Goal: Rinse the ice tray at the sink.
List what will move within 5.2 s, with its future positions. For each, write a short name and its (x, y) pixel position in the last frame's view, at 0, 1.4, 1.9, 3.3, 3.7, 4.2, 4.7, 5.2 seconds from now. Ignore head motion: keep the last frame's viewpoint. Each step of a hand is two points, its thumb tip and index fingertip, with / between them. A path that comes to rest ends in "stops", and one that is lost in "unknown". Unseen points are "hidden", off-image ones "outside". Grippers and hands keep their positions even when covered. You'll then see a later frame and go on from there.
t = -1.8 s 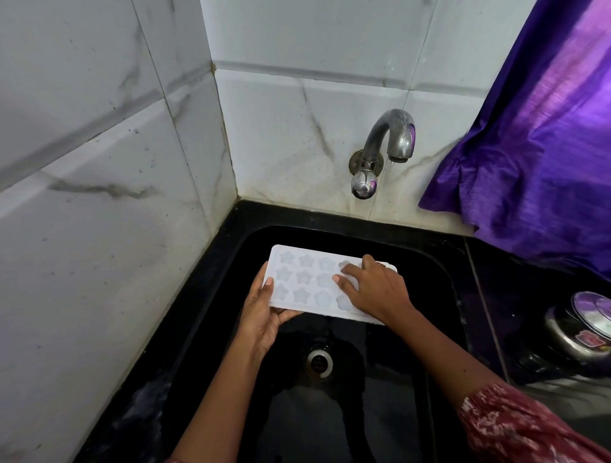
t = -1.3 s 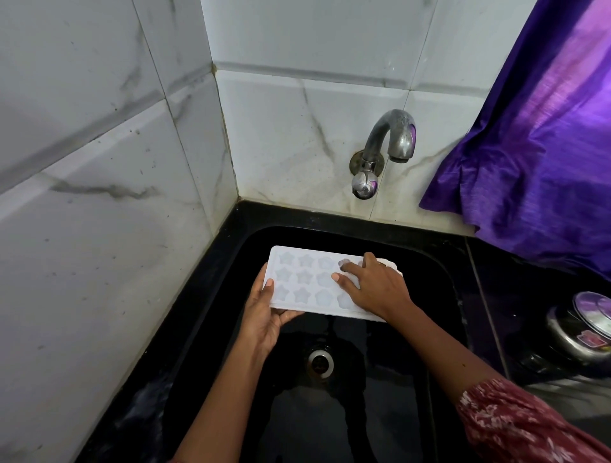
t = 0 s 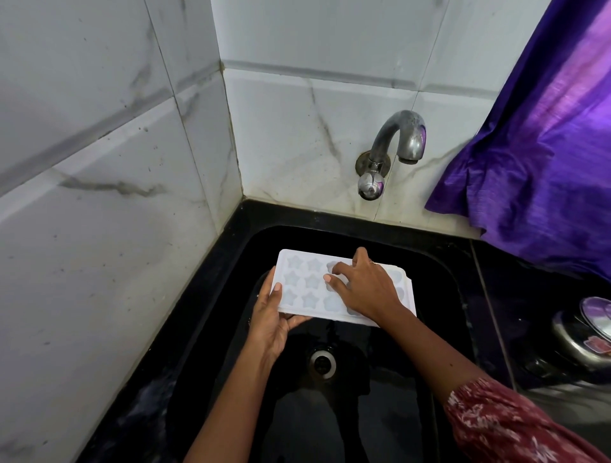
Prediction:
white ice tray: (342, 287) (343, 285) (344, 287) (332, 286) (325, 285) stops
left hand: (282, 282)/(283, 268) (281, 280)/(283, 264) (284, 280)/(285, 266) (270, 281)/(273, 266) (263, 279)/(265, 263) stops
right hand: (328, 273)/(331, 265) (307, 271)/(311, 257) (309, 269)/(317, 262) (305, 271)/(308, 255) (369, 290)/(372, 286) (366, 293)/(369, 282) stops

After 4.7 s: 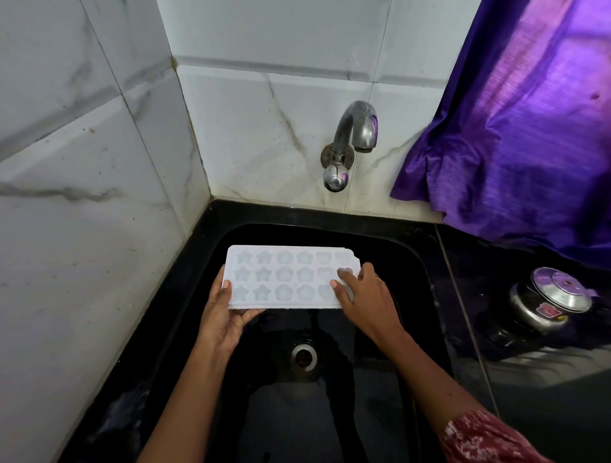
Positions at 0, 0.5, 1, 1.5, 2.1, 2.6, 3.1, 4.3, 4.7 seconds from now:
right hand: (334, 282)/(338, 270) (336, 282)/(339, 271) (320, 286)/(324, 280) (319, 287)/(323, 274) (309, 283)/(314, 274) (309, 291)/(312, 285) (304, 289)/(307, 281) (287, 284)/(291, 277) (285, 284)/(290, 277)

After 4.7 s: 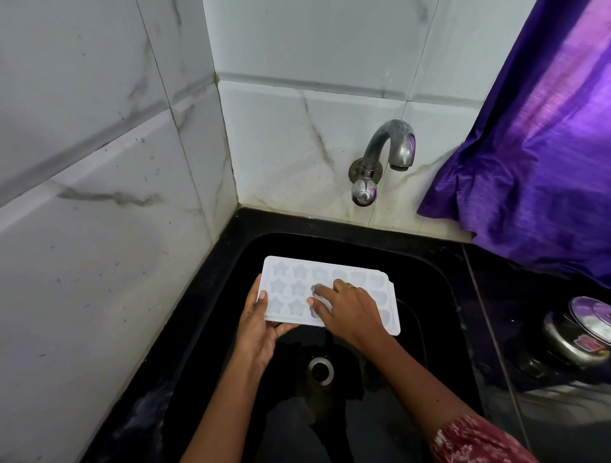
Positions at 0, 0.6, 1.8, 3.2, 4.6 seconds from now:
right hand: (311, 296)/(314, 288) (297, 295)/(298, 283) (294, 291)/(301, 281) (343, 294)/(340, 286) (366, 324)/(371, 318)

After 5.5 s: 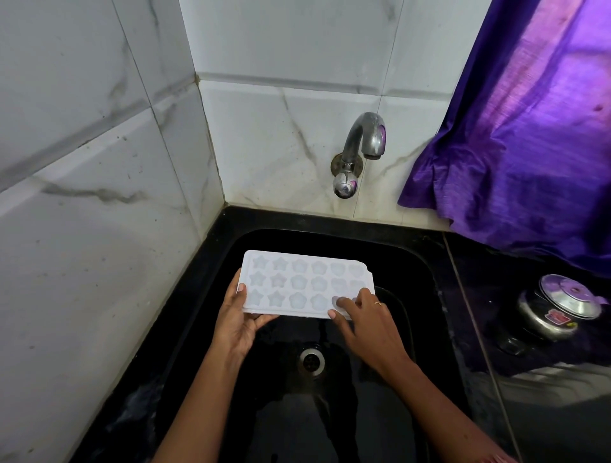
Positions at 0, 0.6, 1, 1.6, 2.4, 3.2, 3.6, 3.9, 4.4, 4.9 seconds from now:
right hand: (332, 310)/(334, 299) (330, 306)/(334, 298) (314, 313)/(317, 304) (312, 314)/(315, 305) (299, 313)/(303, 304) (295, 316)/(298, 303) (285, 314)/(292, 296) (274, 315)/(279, 300) (271, 313)/(278, 299) (264, 308)/(271, 295)

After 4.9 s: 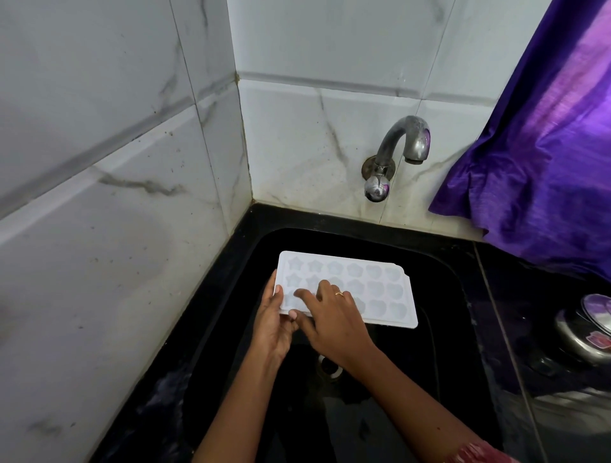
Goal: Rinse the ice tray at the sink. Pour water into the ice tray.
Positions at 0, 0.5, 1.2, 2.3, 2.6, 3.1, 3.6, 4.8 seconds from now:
white ice tray: (345, 288) (347, 290) (341, 289) (360, 278) (371, 277) (380, 302) (393, 332) (608, 426)
left hand: (283, 285)/(284, 270) (283, 287)/(287, 275) (278, 285)/(288, 276) (288, 281)/(291, 268) (291, 273)/(295, 266) (296, 288)/(296, 289) (315, 321)/(314, 300) (520, 396)/(503, 386)
right hand: (293, 307)/(298, 294) (286, 308)/(292, 295) (394, 284)/(416, 268) (424, 296)/(436, 293) (442, 294)/(450, 296) (465, 314)/(471, 326) (480, 352)/(488, 330) outside

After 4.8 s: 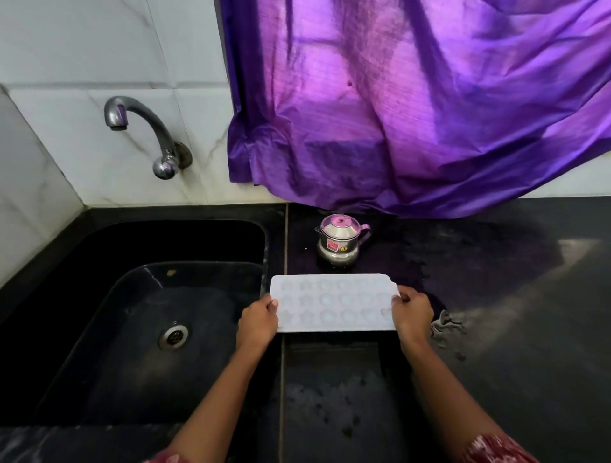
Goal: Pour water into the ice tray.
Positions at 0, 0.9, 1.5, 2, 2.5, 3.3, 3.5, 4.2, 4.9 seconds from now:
small steel pot with lid and spout: (340, 240) (340, 240) (343, 236) (386, 243) (427, 273) (428, 277) (427, 277) (416, 274) (408, 273)
left hand: (271, 299)/(272, 299) (342, 245)/(305, 228) (346, 242)/(325, 227) (386, 248)/(366, 228) (323, 305)/(301, 273) (308, 335)/(274, 271) (309, 333)/(274, 271) (310, 328)/(275, 271) (310, 327)/(275, 272)
right hand: (398, 297)/(395, 289) (373, 225)/(370, 222) (363, 227)/(364, 228) (413, 220)/(419, 236) (458, 249)/(470, 265) (449, 248)/(466, 263) (447, 248)/(464, 263) (438, 244)/(455, 258) (423, 243)/(441, 255)

